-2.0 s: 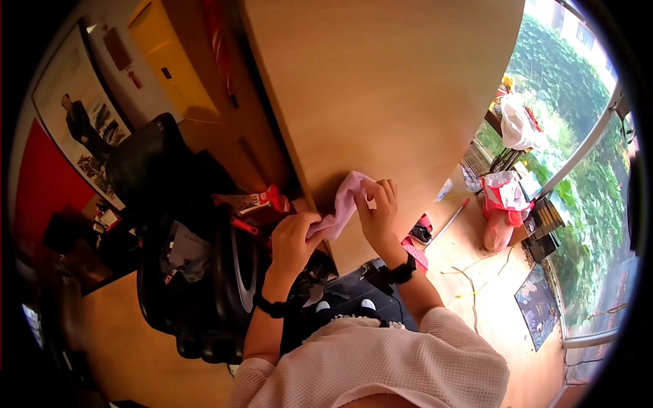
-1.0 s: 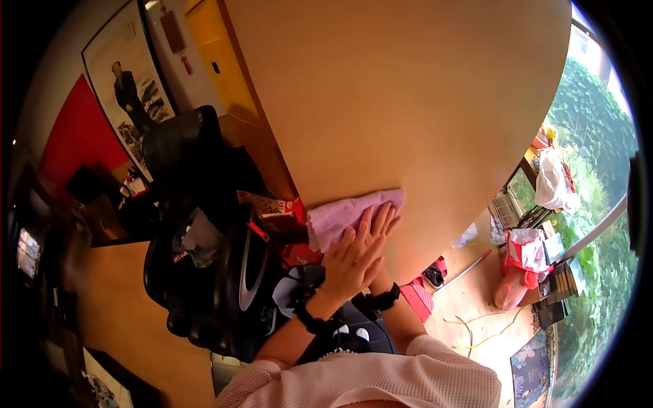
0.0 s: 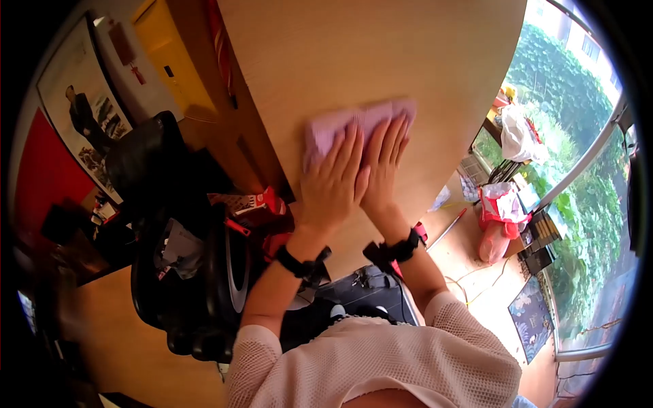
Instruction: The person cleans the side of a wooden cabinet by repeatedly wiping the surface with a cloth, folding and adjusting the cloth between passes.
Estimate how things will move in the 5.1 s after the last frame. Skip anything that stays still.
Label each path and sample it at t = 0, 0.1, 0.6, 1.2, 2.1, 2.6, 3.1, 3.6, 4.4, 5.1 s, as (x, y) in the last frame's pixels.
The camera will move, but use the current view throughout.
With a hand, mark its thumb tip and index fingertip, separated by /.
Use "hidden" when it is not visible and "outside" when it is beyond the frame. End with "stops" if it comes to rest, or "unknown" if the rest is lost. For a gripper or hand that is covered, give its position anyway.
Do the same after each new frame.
pink cleaning cloth: (360, 130) (371, 49) (365, 41) hidden hidden (503, 62) outside outside outside (322, 73)
left hand: (366, 168)/(351, 131) (390, 101)/(373, 47) (394, 95)/(367, 48) unknown
right hand: (353, 153)/(381, 118) (365, 82)/(403, 36) (365, 81)/(387, 31) unknown

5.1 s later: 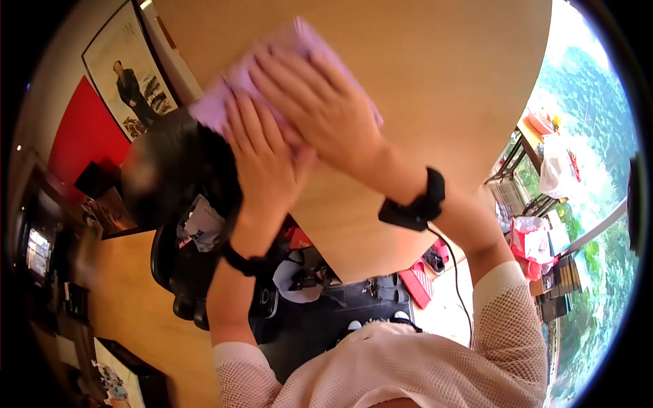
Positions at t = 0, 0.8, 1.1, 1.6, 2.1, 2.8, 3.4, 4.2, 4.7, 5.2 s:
pink cleaning cloth: (281, 92) (325, 85) (382, 183) (428, 72) (464, 124) (460, 181) (351, 200) (340, 236) (384, 224) (430, 172)
left hand: (312, 150)/(258, 110) (364, 147)/(311, 104) (389, 211)/(368, 183) (449, 134)/(424, 80) (473, 166)/(462, 124) (460, 206)/(457, 184) (361, 230)/(339, 207) (367, 250)/(343, 236) (400, 241)/(379, 226) (449, 207)/(427, 183)
right hand: (284, 133)/(260, 84) (339, 121)/(329, 70) (384, 194)/(383, 171) (434, 103)/(443, 60) (461, 139)/(473, 110) (451, 193)/(468, 175) (353, 214)/(351, 195) (353, 248)/(345, 234) (384, 229)/(386, 219) (428, 184)/(436, 169)

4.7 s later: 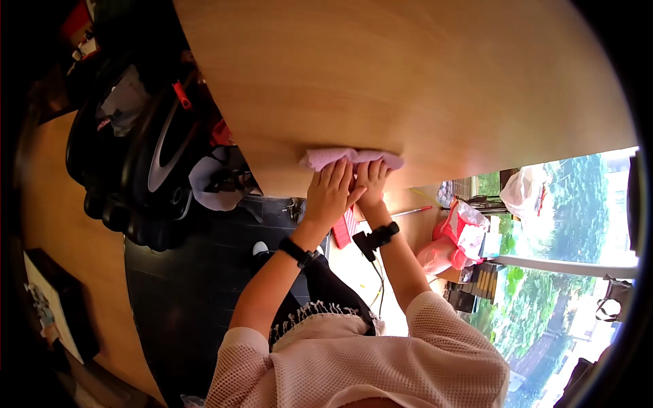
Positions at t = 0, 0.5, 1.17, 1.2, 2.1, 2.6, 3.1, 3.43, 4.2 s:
pink cleaning cloth: (352, 160) (458, 132) (417, 182) (417, 181) (428, 181) (340, 175) (291, 150) (294, 167) (361, 162)
left hand: (364, 192)/(344, 161) (457, 187)/(450, 144) (429, 210)/(427, 195) (426, 206)/(423, 194) (435, 188)/(430, 185) (332, 181)/(334, 179) (280, 157)/(280, 155) (277, 168)/(278, 168) (350, 167)/(351, 166)
right hand: (348, 166)/(357, 155) (447, 145)/(469, 134) (420, 200)/(423, 181) (420, 200)/(422, 182) (433, 185)/(426, 185) (347, 177)/(343, 176) (311, 156)/(304, 154) (303, 167)/(307, 169) (377, 170)/(370, 167)

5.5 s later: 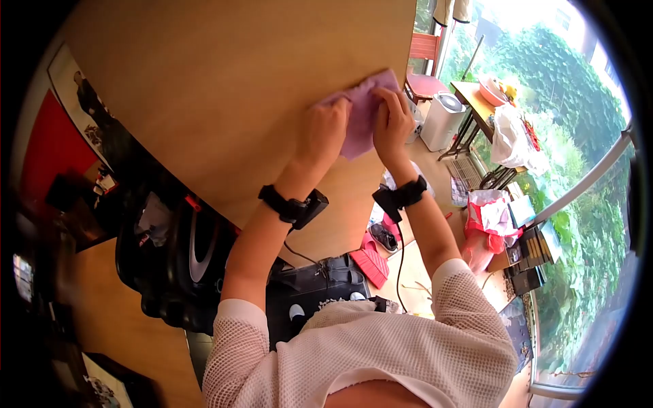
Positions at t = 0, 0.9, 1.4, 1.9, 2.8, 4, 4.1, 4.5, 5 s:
pink cleaning cloth: (360, 112) outside outside (189, 42) (161, 114) (258, 187) (257, 173) (252, 130) (298, 158)
left hand: (346, 110)/(345, 113) outside outside unknown
right hand: (382, 105)/(375, 96) outside unknown

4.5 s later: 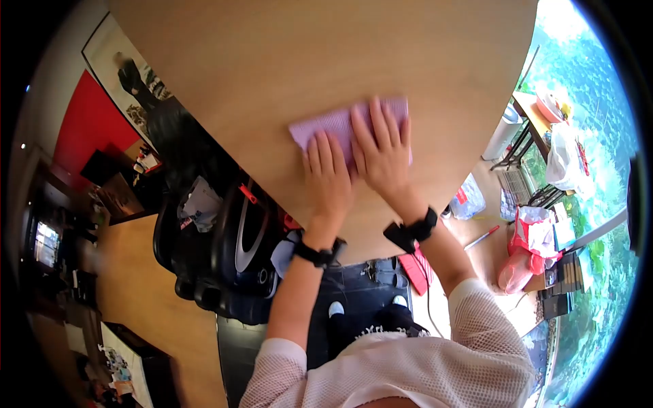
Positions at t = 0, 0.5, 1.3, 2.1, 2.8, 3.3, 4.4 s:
pink cleaning cloth: (351, 133) (389, 167) (402, 76) (505, 7) (448, 171) (466, 114) (306, 204)
left hand: (352, 165)/(325, 138) (379, 184)/(368, 167) (390, 102)/(376, 68) unknown
right hand: (356, 143)/(357, 115) (387, 170)/(396, 142) (401, 99)/(418, 57) unknown

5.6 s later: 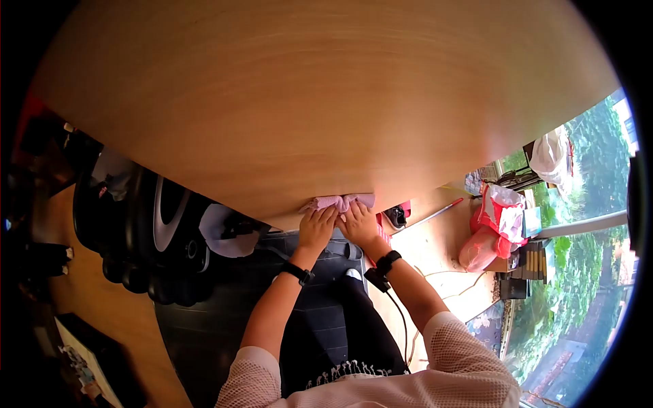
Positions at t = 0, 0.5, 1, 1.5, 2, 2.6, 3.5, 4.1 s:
pink cleaning cloth: (342, 204) (434, 157) (446, 176) (551, 104) hidden hidden hidden (152, 73)
left hand: (332, 220)/(329, 205) (410, 183)/(416, 164) (421, 197)/(434, 179) (520, 141)/(543, 108) unknown
right hand: (338, 217)/(339, 203) (430, 177)/(451, 154) (435, 185)/(456, 165) (539, 132)/(564, 100) unknown

